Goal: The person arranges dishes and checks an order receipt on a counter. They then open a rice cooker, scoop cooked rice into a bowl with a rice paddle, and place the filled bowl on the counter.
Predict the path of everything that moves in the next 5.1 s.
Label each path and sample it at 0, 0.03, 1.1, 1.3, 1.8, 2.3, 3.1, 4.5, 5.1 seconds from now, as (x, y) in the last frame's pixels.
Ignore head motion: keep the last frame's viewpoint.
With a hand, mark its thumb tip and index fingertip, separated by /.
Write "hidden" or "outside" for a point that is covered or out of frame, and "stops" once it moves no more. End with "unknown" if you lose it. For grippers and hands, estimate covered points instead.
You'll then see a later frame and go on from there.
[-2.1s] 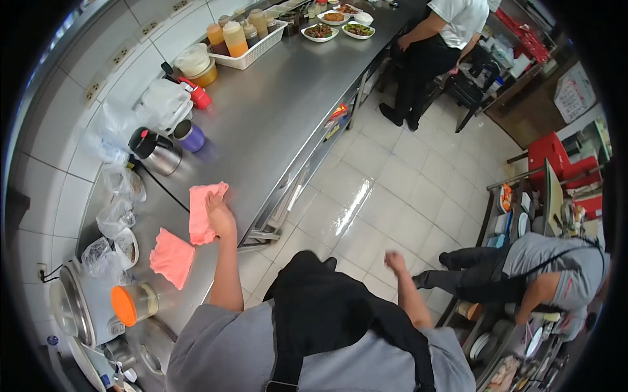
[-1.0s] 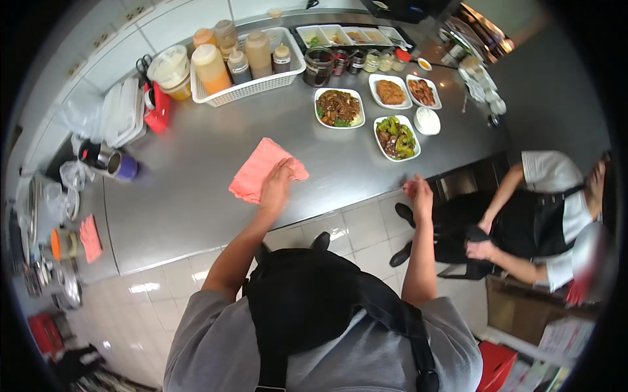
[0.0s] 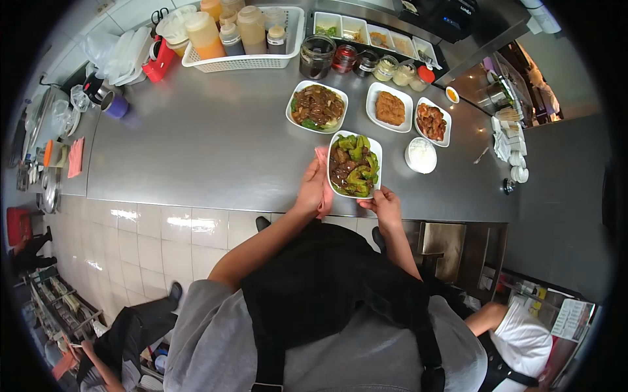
pink cleaning cloth: (323, 181) (324, 181) (330, 187) (316, 183) (257, 186) (270, 169) (307, 153) (278, 137) (298, 45)
white dish of green pepper stir-fry: (354, 166) (355, 165) (367, 160) (371, 160) stops
white dish of braised meat in brown sauce: (317, 107) (317, 107) (317, 107) (317, 107) (317, 107) (315, 109) (290, 110) (226, 114) (294, 103)
left hand: (324, 161)/(333, 152) (325, 162)/(333, 153) (328, 181)/(332, 172) (301, 175)/(301, 166) (239, 181)/(249, 174) (247, 164)/(261, 154) (262, 144)/(279, 124) (194, 149)/(205, 152) (241, 125)/(250, 131)
right hand: (374, 189)/(366, 187) (376, 188)/(367, 186) (386, 180)/(380, 179) (392, 179)/(385, 176) (352, 96)/(351, 93) (343, 101)/(337, 106) (324, 109)/(324, 116) (284, 132)/(281, 133) (325, 53)/(299, 50)

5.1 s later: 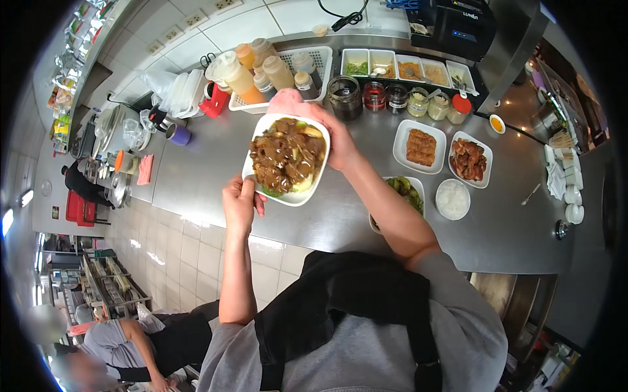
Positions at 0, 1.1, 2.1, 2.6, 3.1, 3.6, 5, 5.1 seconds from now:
pink cleaning cloth: (289, 103) (305, 209) (332, 212) (332, 198) (332, 198) (322, 197) (309, 222) (309, 222)
white dish of braised meat in brown sauce: (286, 159) (309, 161) (308, 175) (290, 176) (333, 151) (344, 144) stops
small squeeze bottle of dark sauce: (306, 86) (306, 86) (306, 86) (304, 83) (330, 65) (382, 131) (380, 185) (355, 182)
left hand: (250, 176)/(261, 179) (276, 176)/(286, 182) (275, 188)/(285, 192) (266, 195)/(276, 202) (309, 163)/(316, 169) (336, 203)/(333, 186) (385, 217)/(381, 188) (370, 201)/(357, 173)
right hand: (315, 107)/(297, 105) (324, 158)/(303, 158) (329, 171)/(317, 179) (294, 89)/(308, 70) (317, 64)/(340, 39) (385, 141)/(373, 120) (369, 205)/(382, 169) (341, 204)/(361, 159)

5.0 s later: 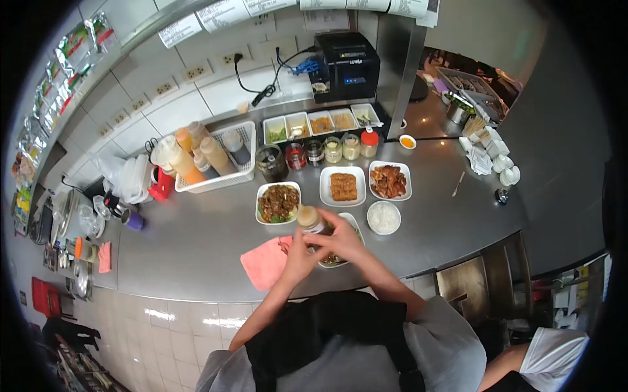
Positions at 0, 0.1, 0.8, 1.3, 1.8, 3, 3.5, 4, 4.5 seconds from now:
pink cleaning cloth: (266, 263) (266, 263) (266, 259) (267, 258) (280, 261) (277, 266) stops
small squeeze bottle of dark sauce: (313, 223) (291, 225) (229, 155) (236, 160) stops
small metal tongs: (365, 121) (365, 121) (365, 121) (365, 121) (365, 121) (408, 157) (375, 228) (358, 234) (357, 233)
left hand: (326, 248)/(316, 227) (308, 237)/(292, 219) (241, 160)/(222, 151) (231, 173)/(224, 165) (272, 264)/(260, 253) (260, 260)/(257, 254) stops
right hand: (307, 239)/(310, 210) (285, 243)/(291, 205) (279, 272)/(274, 270) (282, 273)/(281, 272) (373, 126)/(372, 129) (418, 159)/(408, 151) (381, 229)/(380, 221) (367, 237)/(367, 229) (367, 235)/(366, 228)

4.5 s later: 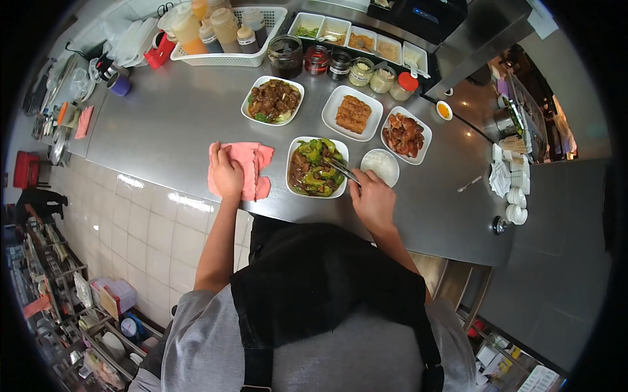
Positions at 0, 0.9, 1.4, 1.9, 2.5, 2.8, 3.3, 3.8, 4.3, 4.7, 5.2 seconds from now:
small metal tongs: (344, 171) (354, 153) (353, 153) (353, 152) (333, 171) (342, 151) (328, 145) (340, 160) (313, 96) (305, 95) (289, 86)
right hand: (353, 181)/(356, 172) (361, 160)/(364, 153) (359, 160)/(362, 152) (359, 158)/(362, 150) (343, 183)/(345, 170) (350, 157)/(354, 150) (335, 152)/(338, 145) (347, 166)/(349, 156) (317, 100)/(323, 95) (310, 97)/(314, 93) (297, 90)/(300, 87)

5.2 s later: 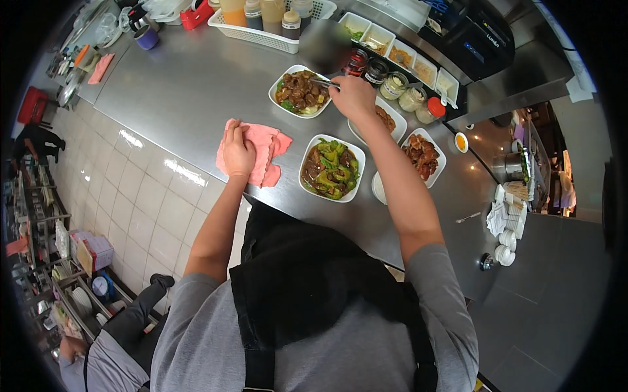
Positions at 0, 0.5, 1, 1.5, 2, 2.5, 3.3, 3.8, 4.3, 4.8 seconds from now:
white dish of green pepper stir-fry: (332, 169) (332, 169) (332, 169) (332, 169) (332, 169) (332, 169) (312, 159) (281, 136) stops
small metal tongs: (325, 82) (361, 79) (448, 91) stops
white paper order receipt: hidden hidden hidden hidden hidden (552, 94) (425, 159) (376, 163) (338, 172) (338, 175)
left hand: (244, 140)/(246, 128) (244, 139)/(247, 128) (243, 139)/(246, 126) (243, 140)/(246, 129) (243, 140)/(245, 129) (248, 147)/(245, 131) (283, 166)/(288, 162) (234, 154)/(242, 156) (325, 190)/(332, 182) (326, 189)/(330, 178)
right hand: (334, 88)/(336, 86) (368, 88)/(376, 84) (458, 83)/(448, 88) (441, 154)/(438, 143) (580, 124)/(574, 106) (560, 128)/(557, 120) (425, 182)/(426, 164) (380, 183)/(375, 169) (346, 185)/(340, 179) (346, 196)/(340, 186)

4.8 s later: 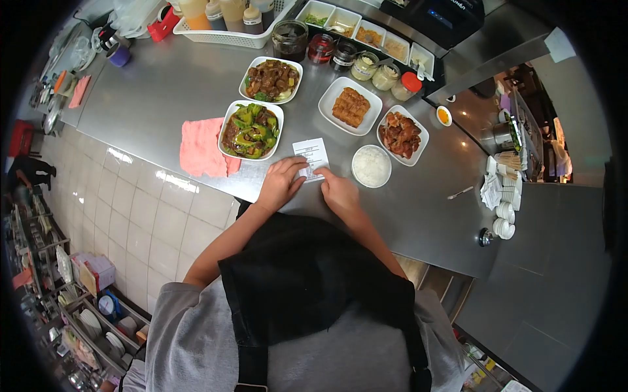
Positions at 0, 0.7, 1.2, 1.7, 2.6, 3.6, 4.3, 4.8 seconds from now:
white dish of green pepper stir-fry: (251, 130) (251, 130) (251, 130) (251, 130) (251, 130) (251, 131) (248, 136) (233, 132)
white dish of braised meat in brown sauce: (271, 80) (271, 80) (271, 80) (271, 80) (271, 80) (271, 80) (271, 80) (288, 84)
left hand: (303, 178)/(306, 166) (303, 180)/(305, 165) (303, 181)/(305, 162) (304, 182)/(305, 162) (304, 181)/(306, 165) (225, 147)/(223, 133) (225, 156)/(217, 141) (210, 153)/(206, 137)
right hand: (325, 182)/(318, 173) (329, 180)/(321, 170) (334, 177)/(325, 166) (325, 183)/(318, 174) (336, 187)/(331, 177) (354, 189)/(349, 176) (300, 109)/(296, 106) (302, 99)/(299, 98)

